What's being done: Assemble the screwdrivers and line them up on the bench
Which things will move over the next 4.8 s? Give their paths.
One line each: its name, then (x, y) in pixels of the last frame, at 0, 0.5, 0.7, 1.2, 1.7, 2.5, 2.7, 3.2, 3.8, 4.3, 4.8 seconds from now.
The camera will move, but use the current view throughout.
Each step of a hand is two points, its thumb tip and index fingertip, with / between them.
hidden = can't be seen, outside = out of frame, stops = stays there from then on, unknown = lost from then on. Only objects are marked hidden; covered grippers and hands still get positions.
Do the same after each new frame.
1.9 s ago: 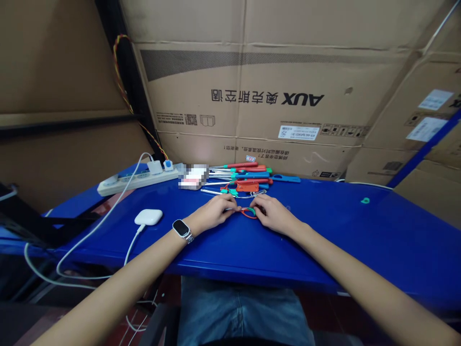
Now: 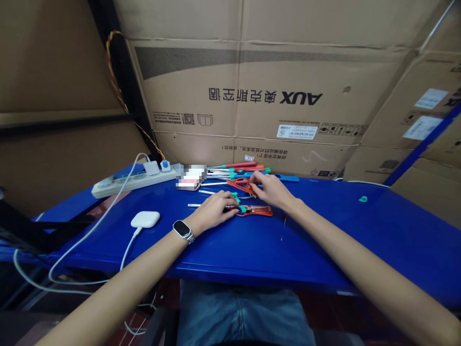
orange long-neck lighter body: (251, 210) (251, 210) (251, 210) (251, 210) (251, 210) (247, 210) (246, 210) (245, 198) (221, 201) (212, 196) (230, 199)
orange casing half: (243, 186) (249, 195) (249, 199) (251, 200) (247, 209) (253, 209) (254, 209) hidden hidden hidden hidden
small green collar: hidden hidden hidden hidden hidden hidden hidden hidden (236, 200) (238, 197) (270, 179)
left hand: (238, 211)/(240, 208) (237, 205)/(232, 197) (236, 197)/(236, 195) (233, 199)/(235, 196) (219, 206)/(230, 202) (244, 216)/(237, 209) (244, 216)/(238, 209) (228, 183)/(224, 201) (227, 173)/(227, 183) (234, 179)/(230, 190) (235, 200)/(230, 206)
right hand: (253, 185)/(250, 185) (261, 193)/(255, 192) (258, 196)/(252, 194) (254, 203)/(250, 197) (250, 214)/(246, 206) (250, 215)/(247, 209) (251, 216)/(249, 211) (250, 207)/(252, 202) (237, 200)/(242, 205) (238, 198)/(241, 199) (270, 175)/(267, 176)

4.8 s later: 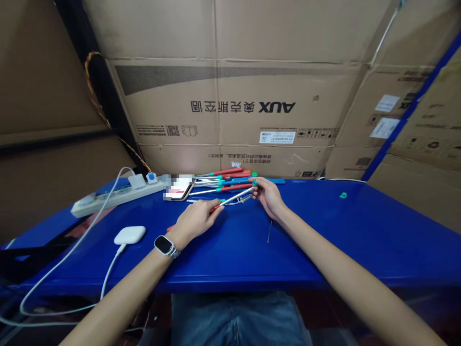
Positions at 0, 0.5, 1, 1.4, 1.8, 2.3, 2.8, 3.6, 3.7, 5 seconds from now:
orange long-neck lighter body: (215, 207) (212, 206) (213, 209) (219, 212) (218, 207) (222, 209) (223, 208) (236, 196) (233, 192) (234, 218)
small green collar: (254, 184) (246, 187) (246, 194) (236, 206) (237, 199) (224, 208) (224, 207) (249, 178) (243, 173) hidden
left hand: (222, 207)/(218, 214) (220, 207)/(216, 213) (220, 209)/(217, 214) (226, 212)/(221, 217) (224, 209)/(222, 190) (222, 212)/(225, 186) (227, 210)/(230, 189) (238, 207)/(233, 221) (237, 203)/(234, 221) (233, 205)/(225, 216)
right hand: (253, 180)/(251, 181) (245, 186)/(249, 187) (246, 193)/(251, 193) (239, 204)/(243, 201) (241, 198)/(242, 195) (225, 207)/(230, 204) (224, 207)/(230, 205) (235, 189)/(232, 199) (229, 195)/(224, 199) (262, 206)/(263, 200)

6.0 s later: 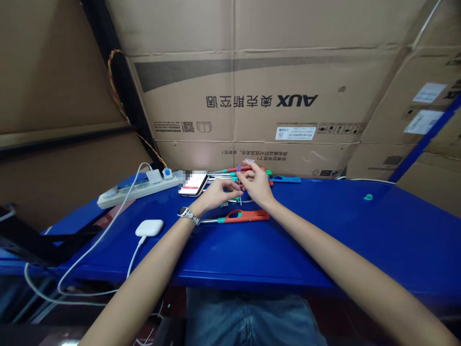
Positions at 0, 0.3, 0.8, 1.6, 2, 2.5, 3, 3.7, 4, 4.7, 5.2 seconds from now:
orange long-neck lighter body: (241, 216) (241, 216) (241, 216) (241, 216) (241, 216) (252, 214) (245, 213) (243, 214) (237, 214) stops
thin red-handled screwdriver: (239, 176) (237, 183) (237, 186) (260, 178) (260, 178) (275, 178) (267, 183) (262, 186) (260, 185) (262, 179) (259, 183)
left hand: (246, 194)/(241, 194) (243, 196)/(238, 198) (235, 199)/(234, 200) (246, 204)/(244, 203) (246, 201)/(244, 204) (264, 220)/(258, 209) (253, 219)/(247, 214) (253, 218)/(248, 213) (260, 182)/(258, 178) (273, 174)/(261, 173) (263, 173)/(264, 171)
right hand: (238, 173)/(240, 164) (235, 187)/(236, 185) (235, 191)/(237, 190) (253, 178)/(257, 179) (253, 178)/(258, 180) (266, 181)/(270, 181) (260, 186)/(264, 187) (256, 191)/(259, 190) (251, 191)/(258, 191) (252, 190)/(263, 191) (255, 188)/(256, 190)

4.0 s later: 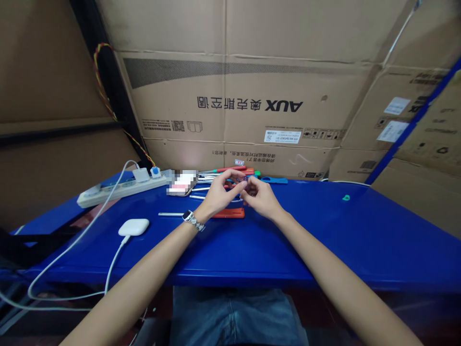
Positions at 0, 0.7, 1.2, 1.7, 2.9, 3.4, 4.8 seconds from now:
left hand: (246, 183)/(245, 179) (258, 175)/(248, 174) (249, 174)/(251, 172) (248, 177)/(251, 176) (241, 220)/(240, 213) stops
right hand: (238, 191)/(245, 192) (238, 190)/(249, 191) (241, 188)/(243, 190) (243, 187)/(239, 185) (242, 186)/(243, 172) (243, 178)/(256, 180) (242, 178)/(255, 181)

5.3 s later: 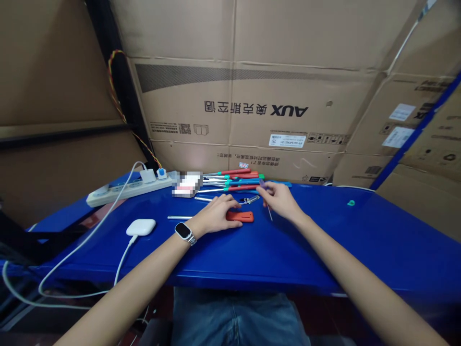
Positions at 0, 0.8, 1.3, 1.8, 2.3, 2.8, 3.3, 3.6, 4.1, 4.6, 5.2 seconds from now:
orange long-neck lighter body: (235, 217) (245, 201) (245, 190) (242, 192) (244, 197) (239, 197) stops
thin red-handled screwdriver: (266, 200) (275, 215) stops
blue casing half: (284, 184) (284, 184) (284, 184) (284, 184) (284, 184) (279, 182) (284, 185) (297, 190) (238, 219) (233, 222) (237, 219)
blue casing half: hidden hidden hidden hidden hidden hidden hidden (286, 188) (234, 214) (234, 206) (253, 191)
left hand: (242, 225)/(241, 210) (244, 208)/(248, 197) (225, 194)/(229, 197) (233, 207)/(237, 206) (237, 205)/(239, 201) (255, 192)/(257, 193) (268, 188)/(269, 184) (277, 192)/(279, 181) (228, 227)/(228, 211) (226, 214)/(227, 202) (226, 221)/(227, 213)
right hand: (255, 189)/(257, 195) (255, 206)/(246, 196) (258, 195)/(252, 188) (255, 194)/(249, 186) (254, 196)/(250, 195) (282, 191)/(277, 185) (278, 190)/(275, 184) (293, 195)/(285, 189) (241, 216)/(235, 211) (241, 210)/(243, 201) (257, 196)/(258, 194)

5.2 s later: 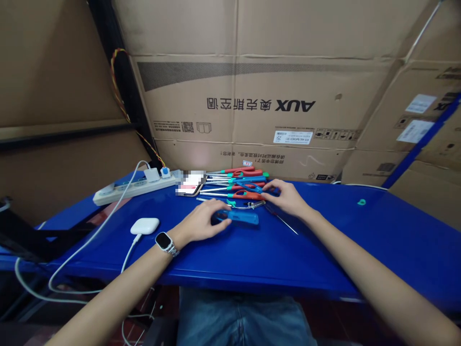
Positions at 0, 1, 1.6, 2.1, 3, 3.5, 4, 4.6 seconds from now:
blue casing half: (241, 218) (239, 225) (239, 225) (239, 225) (239, 225) (239, 225) (232, 224) (237, 224)
blue casing half: (258, 189) (245, 192) stops
metal tube with lighter mechanism: (236, 207) (236, 207) (234, 205) (236, 202) (231, 200) (226, 209) (224, 217) (234, 218)
left hand: (230, 220)/(231, 212) (225, 198)/(233, 199) (224, 200)/(232, 197) (232, 208)/(233, 203) (221, 201)/(230, 201) (216, 212)/(225, 211) (215, 218)/(221, 216) (235, 226)/(236, 227)
right hand: (262, 194)/(263, 193) (258, 209)/(254, 206) (257, 206)/(252, 202) (254, 192)/(256, 190) (253, 202)/(250, 202) (247, 218)/(243, 215) (242, 226)/(239, 228) (242, 226)/(243, 229)

